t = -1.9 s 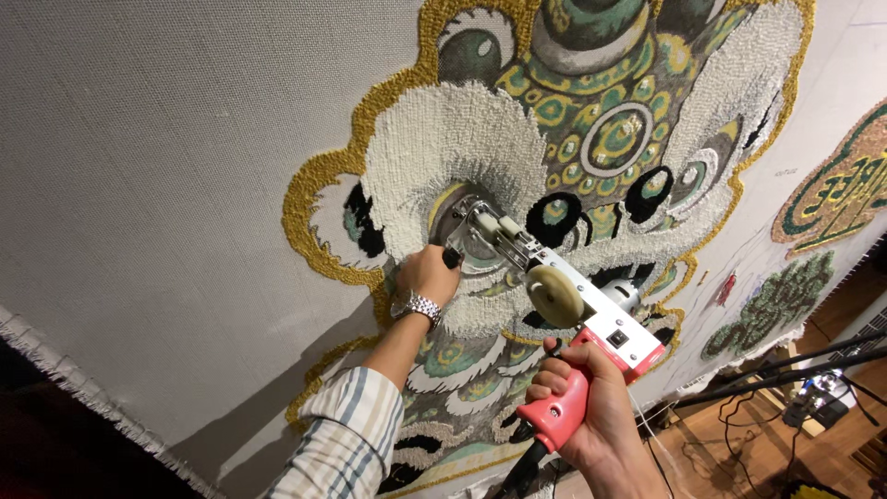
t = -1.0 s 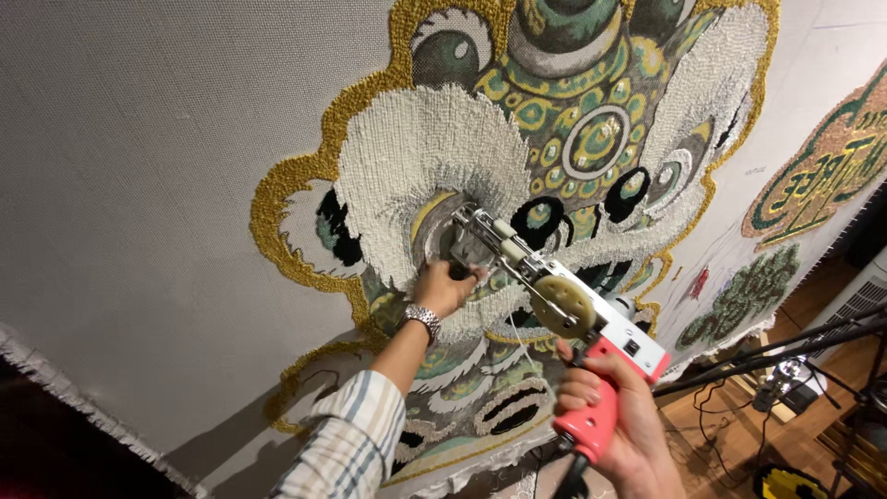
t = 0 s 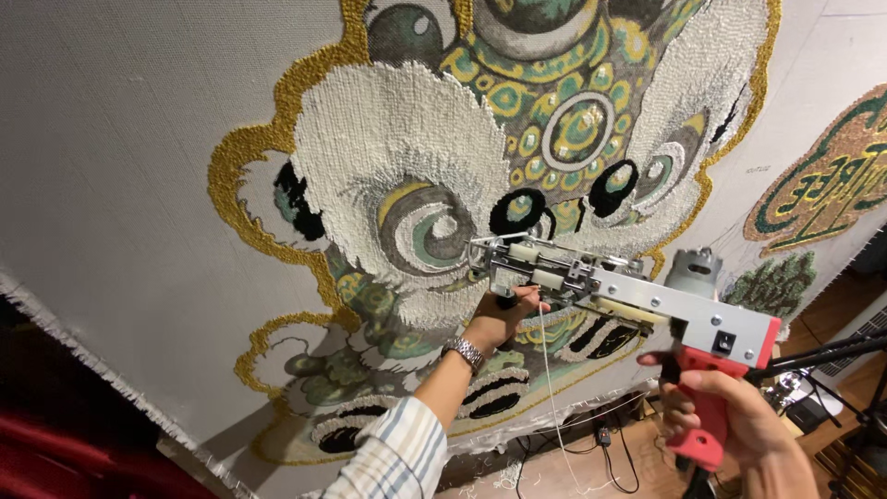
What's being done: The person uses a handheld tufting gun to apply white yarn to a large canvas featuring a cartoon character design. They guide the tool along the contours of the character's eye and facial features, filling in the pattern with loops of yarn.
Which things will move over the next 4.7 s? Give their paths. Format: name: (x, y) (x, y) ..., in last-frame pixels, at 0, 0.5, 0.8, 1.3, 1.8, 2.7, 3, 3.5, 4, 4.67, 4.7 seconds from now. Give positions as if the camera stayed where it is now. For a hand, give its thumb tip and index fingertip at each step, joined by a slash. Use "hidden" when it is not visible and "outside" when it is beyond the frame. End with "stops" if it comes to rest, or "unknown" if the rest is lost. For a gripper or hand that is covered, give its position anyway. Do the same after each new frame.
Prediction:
tufting gun with red handle: (649, 301) (666, 256) (532, 206) (453, 322) (413, 372) (569, 301) (585, 296) (625, 276) (613, 269) (633, 284) (636, 285)
white yarn strand: (547, 371) (559, 349) (594, 363) (456, 375) (567, 296) (540, 444) (475, 393) (491, 380) (486, 365) (494, 380) (495, 381)
left hand: (538, 295)/(543, 297) (556, 280)/(564, 282) (437, 251)/(447, 250) (393, 346)/(394, 360) (337, 376)/(344, 397) (469, 318)/(479, 328) (485, 314)/(494, 322) (523, 270)/(515, 275) (518, 261)/(513, 264) (533, 272)/(521, 292) (534, 273)/(523, 293)
right hand: (684, 376)/(652, 360) (557, 404)/(559, 406) (725, 415)/(737, 432) (791, 128)/(736, 141) (598, 192)/(603, 186) (609, 343)/(590, 357) (628, 339)/(606, 352) (642, 323)/(651, 334) (632, 315)/(643, 321) (653, 331)/(654, 330) (656, 333)/(656, 331)

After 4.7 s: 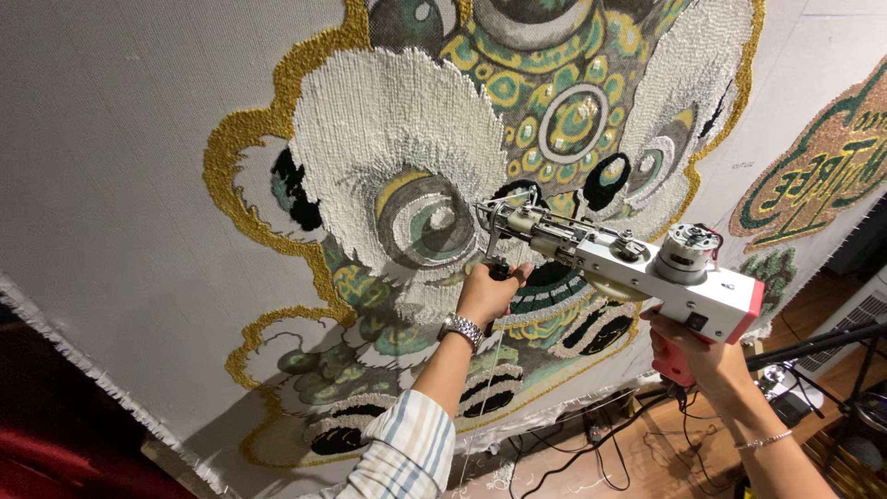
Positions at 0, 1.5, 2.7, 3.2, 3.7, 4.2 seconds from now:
tufting gun with red handle: (631, 276) (614, 273) (594, 266) (604, 251) (583, 253) (543, 256)
white yarn strand: (492, 374) (492, 366) (481, 357) (479, 355) (480, 341) (442, 347)
left hand: (530, 266)/(518, 287) (522, 261)/(513, 278) (505, 252)/(498, 264) (501, 258)/(499, 272) (499, 252)/(481, 263) (455, 241)/(443, 255)
right hand: (651, 322)/(650, 321) (634, 317)/(646, 331) (605, 309)/(616, 318) (624, 300)/(616, 298) (598, 300)/(612, 296) (556, 311)/(571, 306)

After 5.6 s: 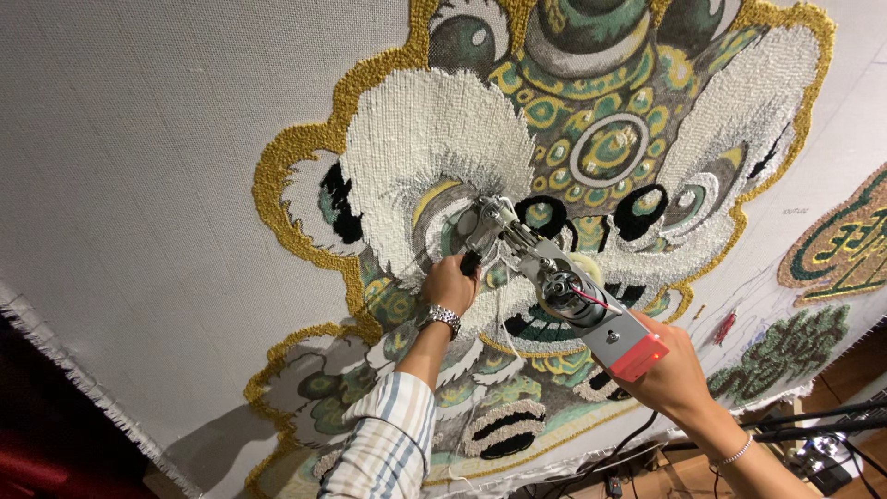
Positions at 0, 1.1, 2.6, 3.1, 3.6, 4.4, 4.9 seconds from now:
tufting gun with red handle: (571, 288) (567, 285) (572, 278) (573, 278) (574, 277) (584, 277) (640, 315)
white yarn strand: (478, 367) (465, 358) (480, 355) (480, 355) (469, 356) (470, 359) (501, 394)
left hand: (462, 271)/(468, 264) (471, 258)/(465, 267) (479, 258)/(473, 266) (478, 259)/(465, 267) (476, 258)/(466, 270) (484, 254)/(468, 264) (516, 278)/(508, 303)
right hand: (599, 356)/(609, 331) (608, 345)/(613, 319) (628, 330)/(621, 278) (632, 326)/(618, 280) (632, 310)/(617, 263) (651, 296)/(618, 242) (707, 338)/(689, 287)

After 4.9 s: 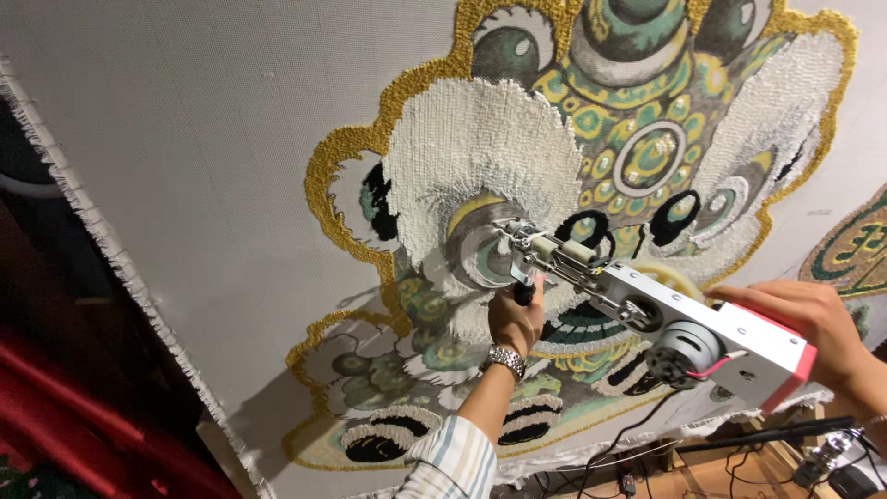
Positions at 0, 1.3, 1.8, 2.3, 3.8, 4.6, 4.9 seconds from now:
tufting gun with red handle: (665, 316) (685, 313) (683, 314) (675, 307) (696, 304) (687, 305) (686, 304)
white yarn strand: (525, 388) (539, 401) (537, 397) (533, 393) (557, 384) (536, 384) (535, 383)
left hand: (542, 277)/(534, 301) (569, 314)/(572, 319) (561, 314)/(568, 317) (564, 309)/(554, 320) (580, 315)/(566, 316) (576, 308)/(560, 312) (575, 307)/(560, 311)
right hand: (733, 340)/(716, 289) (720, 384)/(712, 361) (713, 383)/(704, 362) (704, 374)/(695, 358) (727, 378)/(698, 367) (713, 371)/(685, 363) (712, 371)/(686, 363)

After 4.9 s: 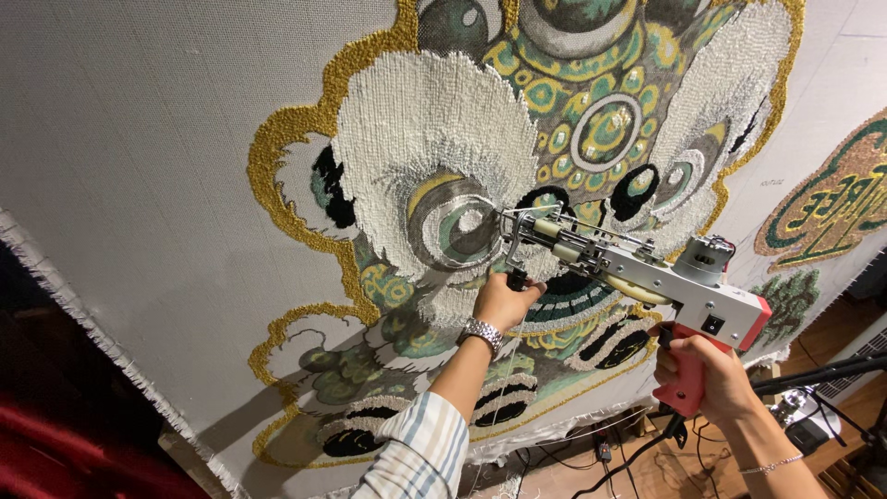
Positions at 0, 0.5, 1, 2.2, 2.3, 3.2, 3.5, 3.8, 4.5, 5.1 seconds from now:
tufting gun with red handle: (651, 277) (639, 277) (592, 263) (564, 262) (564, 262) (560, 262) (560, 263) stops
white yarn strand: (510, 367) (509, 366) (492, 355) (491, 323) (492, 330) (483, 335) (478, 335) (475, 336) (470, 340) (469, 347)
left hand: (545, 288)/(530, 294) (534, 281)/(516, 286) (502, 260)/(485, 274) (477, 247)/(473, 260) (476, 247)/(471, 258) (468, 239)/(472, 256) (479, 241)/(473, 256) (480, 245)/(476, 261) (479, 242)/(471, 257) (478, 241)/(468, 261)
right hand: (678, 342)/(654, 335) (660, 341)/(645, 332) (613, 327)/(622, 303) (587, 328)/(611, 322) (587, 328)/(610, 321) (593, 325)/(604, 298) (601, 325)/(604, 286) (610, 319)/(612, 283) (613, 319)/(609, 269) (615, 315)/(609, 267)

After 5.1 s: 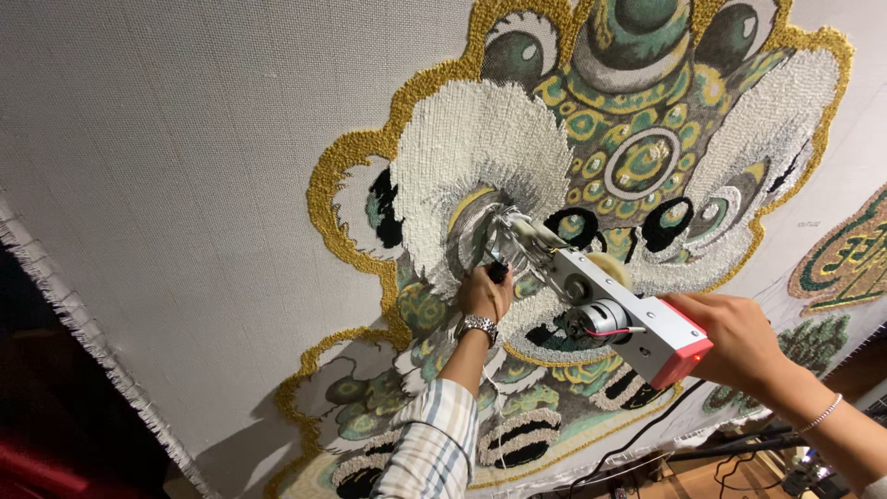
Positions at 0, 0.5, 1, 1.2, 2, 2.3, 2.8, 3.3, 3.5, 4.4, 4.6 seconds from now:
tufting gun with red handle: (603, 297) (624, 305) (697, 323) (712, 323) (685, 357) (681, 369) (670, 384) (658, 385) (653, 387) (616, 349) (613, 346)
white yarn strand: (495, 374) (493, 382) (553, 398) (569, 398) (546, 432) (548, 433) (538, 446) (535, 448) (534, 448) (500, 419) (497, 418)
left hand: (508, 267)/(496, 285) (536, 288)/(538, 280) (583, 309)/(583, 316) (597, 311)/(593, 318) (566, 341)/(570, 347) (560, 350)/(566, 352) (557, 369)/(554, 379) (550, 374)/(540, 379) (543, 373)/(539, 375) (511, 331)/(506, 344) (507, 331)/(506, 338)
right hand: (659, 351)/(653, 301) (687, 347)/(675, 297) (758, 386)/(757, 346) (752, 396)/(759, 370) (716, 429)/(704, 406) (711, 444)/(684, 420) (696, 463)/(664, 438) (688, 465)/(658, 440) (681, 463)/(654, 441) (641, 421)/(616, 408) (639, 418)/(614, 404)

